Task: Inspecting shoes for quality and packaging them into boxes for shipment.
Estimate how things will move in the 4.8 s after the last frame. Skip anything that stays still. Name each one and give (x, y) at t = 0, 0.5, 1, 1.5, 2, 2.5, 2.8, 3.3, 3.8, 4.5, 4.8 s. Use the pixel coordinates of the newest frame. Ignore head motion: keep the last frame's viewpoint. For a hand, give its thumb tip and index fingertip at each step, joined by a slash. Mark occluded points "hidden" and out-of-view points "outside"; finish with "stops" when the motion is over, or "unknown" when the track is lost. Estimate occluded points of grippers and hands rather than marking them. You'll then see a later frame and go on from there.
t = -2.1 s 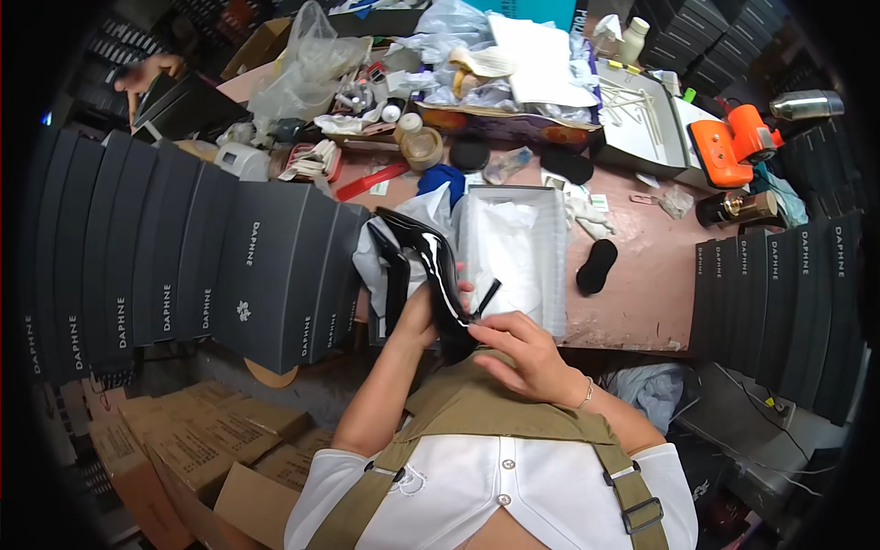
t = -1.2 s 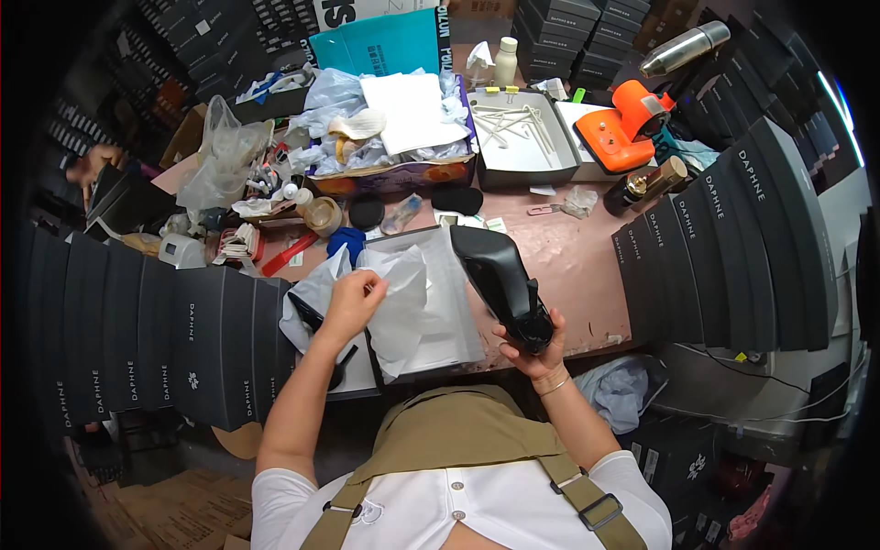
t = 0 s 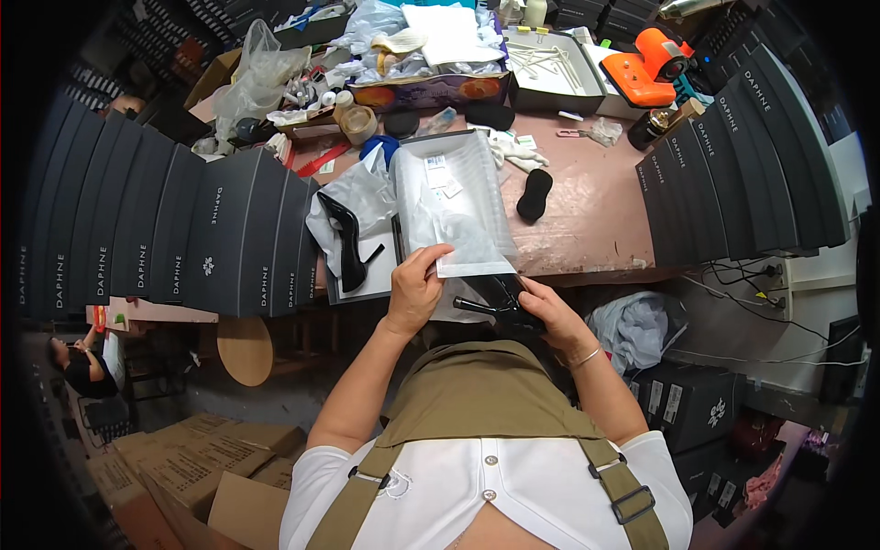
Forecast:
black patent high-heeled shoe: (492, 286) (507, 258) (503, 226) (359, 186) hidden hidden hidden hidden hidden hidden hidden
black patent high-heeled shoe: (348, 239) (348, 239) (348, 239) (351, 240) (354, 240) (414, 195) (403, 209) (426, 202) (419, 203) (396, 233) (375, 241)
white translucent shoe bag: (461, 236) (517, 248) (504, 214) (346, 151) (423, 186) (397, 145) stops
white translucent shoe bag: (353, 203) (353, 203) (353, 203) (353, 203) (353, 203) (353, 203) (353, 203) (347, 212) (354, 219) (379, 190) (375, 187)
left hand: (441, 265)/(448, 246) (500, 316)/(527, 288) (505, 343)/(523, 308) (382, 221)/(354, 198) (366, 265)/(350, 259) (404, 227)/(378, 198) (377, 207)/(405, 199) (379, 182)/(364, 165) (338, 202)/(330, 199) (363, 209)/(375, 211) (352, 215)/(382, 214)
right hand: (517, 294)/(494, 281) (529, 278)/(509, 255) (488, 249)/(486, 233) (445, 226)/(472, 199) (448, 236)/(450, 197) (425, 239)/(428, 210) (430, 264)/(433, 211) (451, 265)/(446, 229) (456, 268)/(448, 237) (412, 273)/(409, 233) (394, 279)/(391, 231)

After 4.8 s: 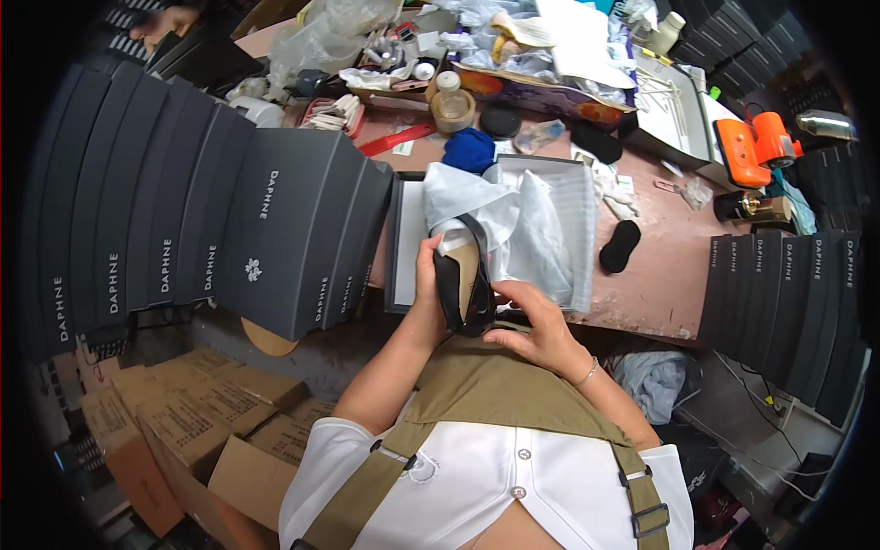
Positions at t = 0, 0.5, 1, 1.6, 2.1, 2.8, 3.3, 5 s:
black patent high-heeled shoe: (463, 275) (448, 278) (448, 277) (507, 274) (527, 249) (592, 267) (664, 277) hidden
white translucent shoe bag: (467, 201) (457, 196) (461, 186) (485, 193) (471, 188) (612, 253) (670, 272) (685, 287)
left hand: (440, 234)/(475, 241) (430, 234)/(460, 233) (428, 225)/(454, 223) (435, 217)/(431, 206) (484, 200)/(484, 189) (593, 353)/(615, 343) (475, 296)/(481, 320) (531, 218)/(532, 214)
right hand: (488, 340)/(496, 286) (468, 349)/(475, 307) (468, 363)/(480, 340) (540, 320)/(531, 300) (599, 257)/(562, 260) (625, 284)/(606, 259) (635, 302)/(636, 287) (705, 270)/(703, 262)

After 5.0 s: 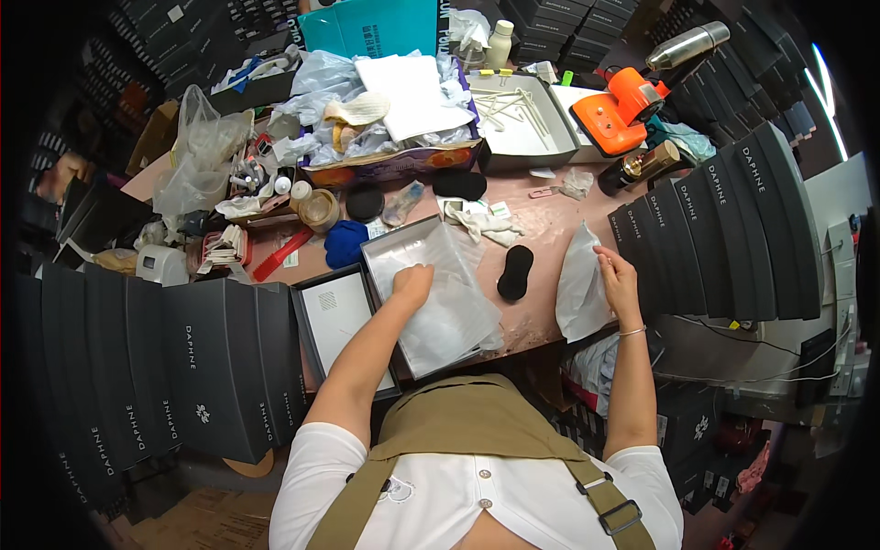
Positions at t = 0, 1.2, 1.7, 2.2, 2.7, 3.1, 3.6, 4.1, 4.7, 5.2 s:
white translucent shoe bag: (583, 286) (375, 321) (417, 294) (403, 305) (401, 313) hidden hidden hidden hidden hidden
grey shoebox base: (426, 300) (426, 300) (426, 300) (426, 300) (426, 300) (426, 300) (423, 311) (423, 298) (813, 238) (817, 215)
grey DAPHNE shoebox lid: (338, 324) (338, 324) (338, 324) (338, 324) (333, 340) (338, 331) (423, 308) (426, 292) (852, 266) (841, 252)
white ribbed foam sheet: (457, 291) (445, 297) (457, 290) (459, 293) (430, 294) (419, 301) hidden hidden hidden hidden
left hand: (425, 279)/(425, 276) (380, 331)/(377, 295) (457, 302)/(422, 275) (442, 316)/(405, 284) (373, 371)/(368, 360) (370, 377)/(359, 374) (404, 345)/(382, 329) (383, 335)/(399, 324) (835, 319)/(819, 235) (801, 350)/(807, 266)
right hand: (601, 258)/(598, 251) (488, 370)/(466, 344) (481, 314)/(475, 307) (463, 309)/(460, 306) (424, 345)/(433, 290) (411, 351)/(408, 305) (454, 293)/(463, 287) (462, 330)/(482, 276) (863, 279)/(852, 255) (846, 303)/(844, 283)

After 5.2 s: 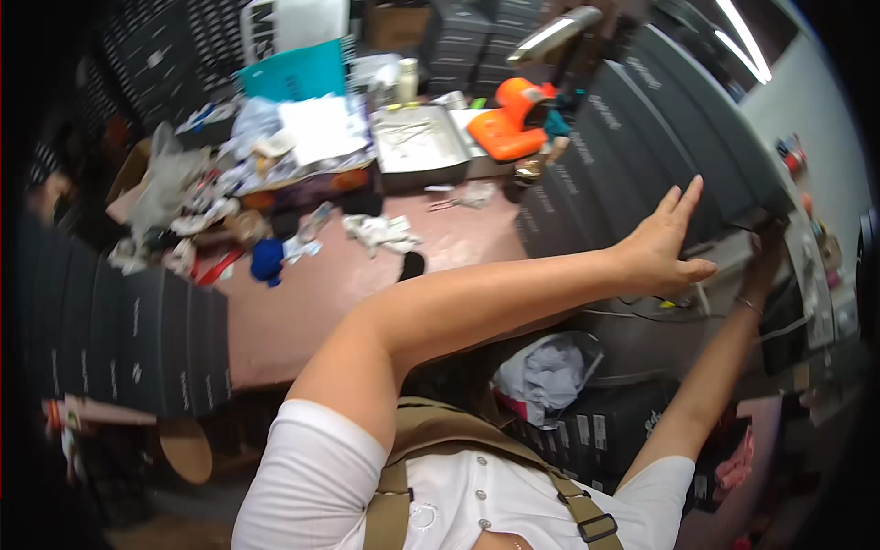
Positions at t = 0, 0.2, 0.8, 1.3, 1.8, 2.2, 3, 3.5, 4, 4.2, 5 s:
grey shoebox base: hidden hidden (163, 346) (323, 326) (303, 308) stops
grey DAPHNE shoebox lid: (142, 341) (142, 341) (153, 343) (317, 322) (254, 328) (228, 331) stops
white ribbed foam sheet: hidden hidden hidden hidden (291, 311) (320, 314) (336, 300) (301, 314) (296, 311) (329, 314) (328, 295)
shoe wrapped in white bag: hidden hidden hidden hidden hidden (292, 291) (382, 273) (452, 289) stops
left hand: (710, 272)/(689, 180) (477, 315)/(472, 249) (144, 389)/(128, 388) (287, 335)/(301, 338) (260, 337)/(238, 304) (272, 345)/(264, 324) (315, 360)/(311, 344) (257, 396)/(274, 403) (301, 338)/(283, 309) (283, 306)/(268, 297) (272, 300)/(264, 294)
right hand: (785, 228)/(779, 213) (710, 283)/(700, 254) (178, 344)/(194, 328) (360, 307)/(364, 323) (289, 382)/(289, 370) (365, 318)/(364, 311) (412, 251)/(396, 216) (314, 337)/(291, 308) (268, 309)/(263, 286) (357, 323)/(362, 300) (325, 320)/(334, 282)

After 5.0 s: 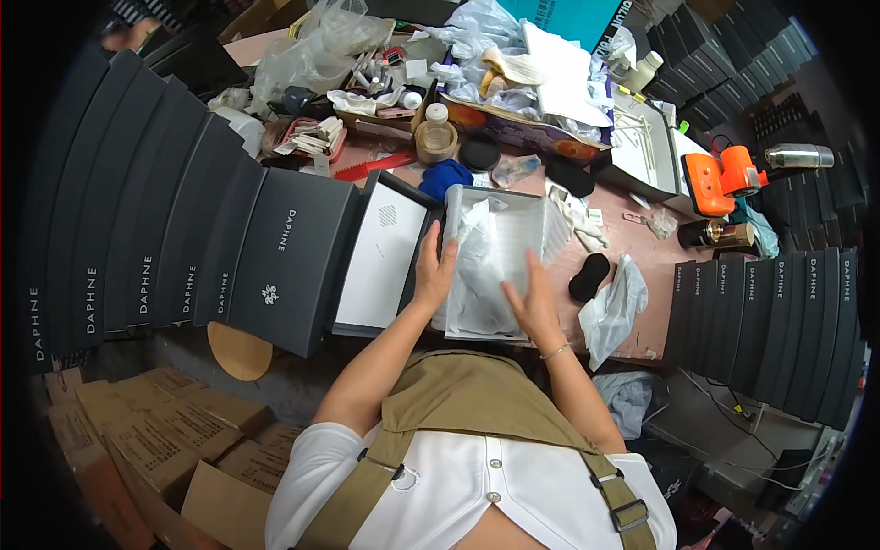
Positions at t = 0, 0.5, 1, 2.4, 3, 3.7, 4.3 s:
white ribbed foam sheet: (512, 258) (541, 243) stops
black patent high-heeled shoe: hidden (468, 269) (446, 256) (539, 299) (492, 264) (475, 307) (445, 300)
white translucent shoe bag: (481, 267) (464, 243) (454, 254) (494, 272) stops
white shoe support stick: hidden hidden hidden (519, 324) (602, 270) hidden hidden
left hand: (454, 242)/(436, 224) (469, 290)/(461, 259) (415, 255)/(434, 245) (526, 304)/(531, 256) (490, 240)/(493, 243) (450, 275)/(474, 277) (408, 274)/(439, 271)
right hand: (502, 286)/(530, 252) (468, 277)/(488, 244) (469, 255)/(475, 220) (580, 314)/(593, 285) (598, 291)/(594, 301) (465, 275)/(477, 264) (496, 260)/(500, 260)

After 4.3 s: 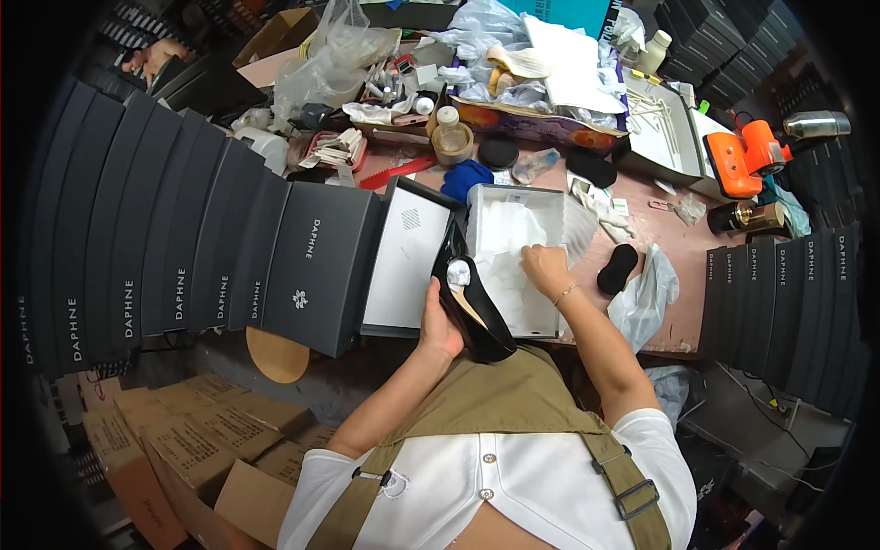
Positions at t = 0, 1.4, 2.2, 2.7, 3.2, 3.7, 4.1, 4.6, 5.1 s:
black patent high-heeled shoe: (470, 300) (467, 306) (464, 330) (478, 336) (472, 338) (466, 341) (474, 338) (475, 330) (475, 324)
crumpled paper stuffing: (458, 274) hidden (512, 244) stops
left hand: (432, 276)/(464, 272) (434, 287)/(463, 280) (422, 246)/(428, 241) (451, 247)/(458, 237) (460, 260)/(460, 246) (436, 254)/(450, 241) (439, 250)/(451, 239) (444, 276)/(471, 284) (423, 291)/(469, 289)
right hand: (520, 258)/(525, 258) (522, 277)/(526, 264) (419, 294)/(433, 305) (471, 317)/(469, 296) (459, 315)/(467, 309) (452, 329)/(456, 316) (450, 330)/(456, 325) (450, 331)/(466, 322) (521, 222)/(533, 206)

